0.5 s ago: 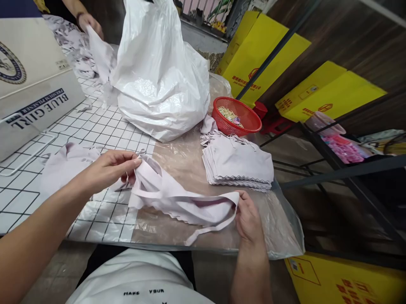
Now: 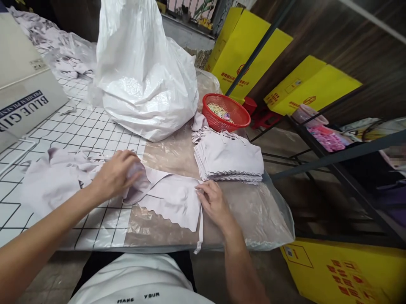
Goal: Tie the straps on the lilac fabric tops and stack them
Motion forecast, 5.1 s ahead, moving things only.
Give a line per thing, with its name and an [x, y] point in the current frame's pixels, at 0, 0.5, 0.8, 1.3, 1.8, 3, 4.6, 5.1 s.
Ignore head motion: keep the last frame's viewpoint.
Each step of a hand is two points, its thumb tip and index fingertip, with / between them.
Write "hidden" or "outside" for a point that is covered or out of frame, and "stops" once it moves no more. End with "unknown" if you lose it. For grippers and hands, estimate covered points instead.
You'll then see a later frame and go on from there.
lilac scalloped fabric top: [174, 198] [167, 191] [170, 192] [173, 188] [168, 188] [167, 191] [136, 214] [140, 149]
crumpled lilac fabric top: [92, 171] [92, 171] [92, 171] [102, 176] [62, 163] [45, 159] stops
left hand: [143, 174]/[140, 169] [138, 145]/[136, 151] [142, 170]/[145, 160] [119, 154]/[118, 159] [76, 159]/[80, 151] [123, 184]/[123, 189] unknown
right hand: [198, 191]/[194, 190] [188, 187]/[188, 191] [185, 207]/[187, 197] [189, 208]/[185, 211] [190, 207]/[186, 208] [198, 203]/[197, 203] [199, 189]/[190, 187] [203, 153]/[196, 154]

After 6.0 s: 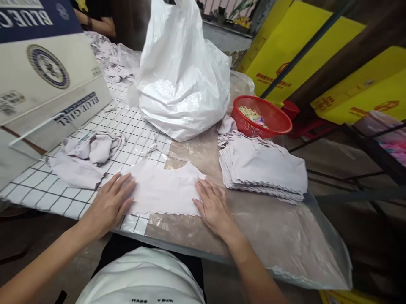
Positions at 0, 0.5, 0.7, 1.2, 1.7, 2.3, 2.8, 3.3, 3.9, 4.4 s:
left hand: [128, 197]/[134, 181] [125, 188]/[127, 173] [140, 189]/[144, 174] [184, 187]/[191, 177] [183, 186]/[192, 175] [179, 169]/[183, 172] [182, 168]/[179, 174] [186, 167]/[183, 177] [184, 163]/[179, 169] [177, 170]/[179, 167]
right hand: [201, 199]/[198, 185] [196, 197]/[197, 177] [195, 195]/[196, 179] [162, 151]/[163, 152] [203, 111]/[206, 109] [200, 168]/[200, 173] [182, 172]/[186, 177] [189, 162]/[189, 168] [177, 171]/[184, 179] [188, 162]/[192, 169]

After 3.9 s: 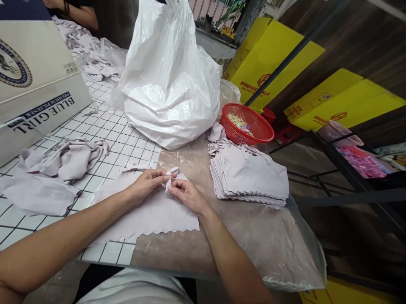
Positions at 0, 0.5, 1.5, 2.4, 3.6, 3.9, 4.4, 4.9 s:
left hand: [173, 177]/[168, 182] [166, 183]/[167, 178] [163, 188]/[162, 192] [173, 183]/[178, 182] [180, 173]/[184, 175] [180, 171]/[183, 173] [178, 168]/[181, 170] [185, 175]/[180, 179]
right hand: [166, 186]/[173, 193] [178, 176]/[182, 181] [166, 187]/[170, 189] [213, 137]/[215, 141] [216, 226]/[215, 229] [218, 209]/[211, 208] [215, 206]/[209, 202] [185, 166]/[188, 168]

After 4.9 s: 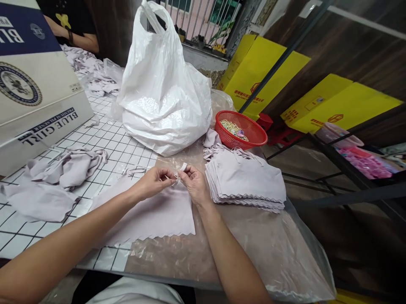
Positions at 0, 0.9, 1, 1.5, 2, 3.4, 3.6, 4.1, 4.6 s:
lilac scalloped fabric top: [151, 215] [148, 218] [148, 218] [150, 219] [149, 221] [148, 221] [148, 221] [144, 221] [140, 215]
left hand: [177, 178]/[173, 182] [159, 199]/[158, 195] [159, 198]/[158, 193] [158, 197]/[158, 199] [159, 195]/[158, 199] [165, 196]/[163, 201] [166, 197]/[163, 202] [164, 194]/[168, 183] [128, 174]/[126, 172]
right hand: [176, 169]/[180, 172] [166, 178]/[169, 180] [164, 183]/[167, 187] [160, 190]/[161, 193] [159, 191]/[162, 194] [161, 189]/[164, 188] [164, 172]/[169, 171] [170, 184]/[169, 172] [140, 170]/[136, 163]

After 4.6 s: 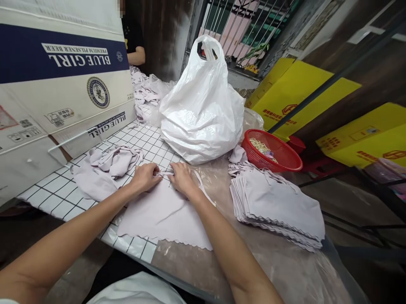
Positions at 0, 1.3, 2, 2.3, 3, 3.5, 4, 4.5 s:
lilac scalloped fabric top: [165, 216] [167, 204] [162, 200] [162, 200] [165, 203] [170, 208] stops
left hand: [160, 175]/[158, 173] [162, 167]/[166, 166] [160, 159]/[162, 164] [161, 159]/[163, 165] [157, 185]/[155, 183] [156, 187]/[154, 190] stops
right hand: [171, 174]/[168, 166] [175, 155]/[172, 151] [156, 152]/[160, 151] [158, 154]/[158, 164] [163, 164]/[166, 169] [157, 182]/[160, 186] stops

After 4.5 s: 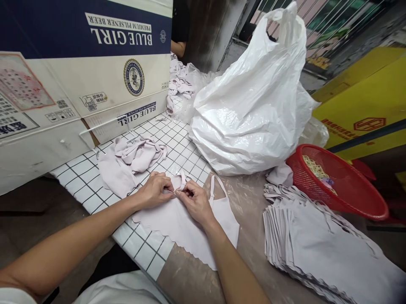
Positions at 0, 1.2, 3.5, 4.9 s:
lilac scalloped fabric top: [184, 224] [185, 217] [370, 210] [386, 293]
left hand: [174, 194]/[171, 195] [147, 207]/[136, 203] [371, 177]/[364, 169] [355, 275]/[339, 258]
right hand: [177, 190]/[182, 197] [224, 258]/[229, 267] outside outside

